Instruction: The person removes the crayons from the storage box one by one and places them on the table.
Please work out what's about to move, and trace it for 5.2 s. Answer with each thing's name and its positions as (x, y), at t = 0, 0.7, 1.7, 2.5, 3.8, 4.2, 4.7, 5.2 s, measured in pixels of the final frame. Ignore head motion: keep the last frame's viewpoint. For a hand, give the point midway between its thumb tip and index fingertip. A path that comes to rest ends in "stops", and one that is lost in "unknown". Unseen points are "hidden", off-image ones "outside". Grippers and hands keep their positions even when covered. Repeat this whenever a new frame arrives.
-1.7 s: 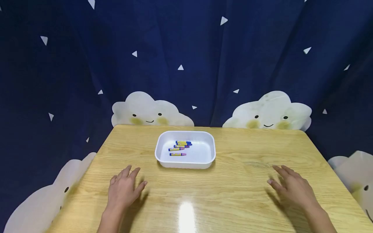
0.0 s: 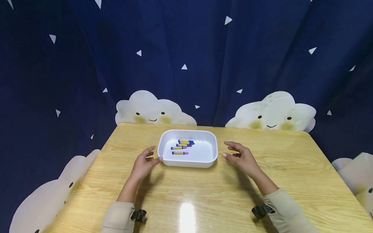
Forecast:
pink crayon with yellow wrapper: (180, 153) (180, 153) (180, 153) (180, 153) (181, 152) (182, 152) (186, 150) (190, 148)
right hand: (225, 148) (213, 144) (193, 143) (185, 150) (188, 154) (189, 153) (193, 150) (198, 148)

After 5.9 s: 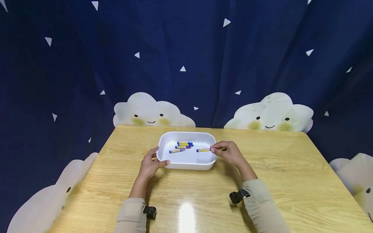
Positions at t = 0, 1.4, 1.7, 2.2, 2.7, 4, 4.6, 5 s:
pink crayon with yellow wrapper: (205, 150) (233, 148) (232, 148) stops
right hand: (213, 150) (240, 147) (239, 147) (236, 149) (233, 142) (190, 143) (183, 149) (183, 151)

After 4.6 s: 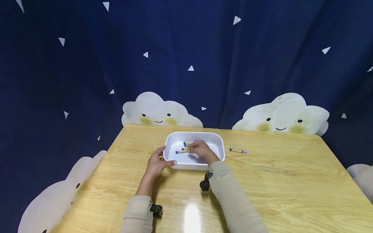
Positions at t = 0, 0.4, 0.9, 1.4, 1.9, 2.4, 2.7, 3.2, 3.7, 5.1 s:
light purple crayon with yellow wrapper: (184, 151) (183, 151) (184, 152) (185, 149) (187, 147) (189, 148) (197, 149) (208, 147) (216, 148) (238, 155)
right hand: (189, 149) (190, 151) (190, 154) (191, 150) (193, 149) (199, 148) (205, 150) (215, 149) (224, 150) (244, 155)

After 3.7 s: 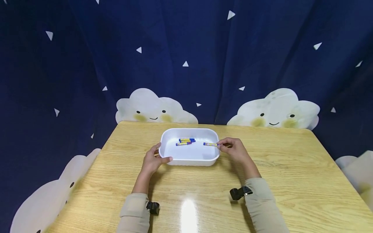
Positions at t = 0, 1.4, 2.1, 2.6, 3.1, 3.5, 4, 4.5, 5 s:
light purple crayon with yellow wrapper: (212, 144) (233, 151) stops
right hand: (219, 145) (239, 151) (240, 147) (233, 138) (216, 135) (202, 136) (191, 143) (190, 144) (190, 147)

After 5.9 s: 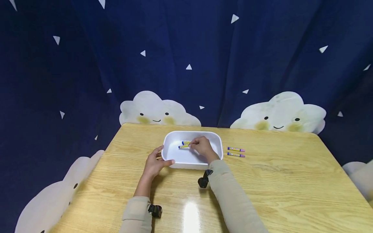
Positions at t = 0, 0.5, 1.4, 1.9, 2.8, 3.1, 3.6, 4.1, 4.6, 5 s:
dark purple crayon with yellow wrapper: (186, 146) (191, 148) (209, 147) (227, 150) (236, 160) stops
right hand: (191, 145) (197, 147) (218, 147) (235, 150) (244, 160) (244, 162) (248, 155) (245, 149) (225, 143) (210, 142)

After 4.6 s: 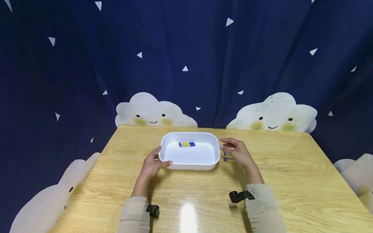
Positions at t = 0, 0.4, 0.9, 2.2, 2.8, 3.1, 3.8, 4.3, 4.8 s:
right hand: (222, 143) (207, 143) (195, 141) (192, 147) (193, 146) (193, 146) (190, 151) (189, 147) (188, 145)

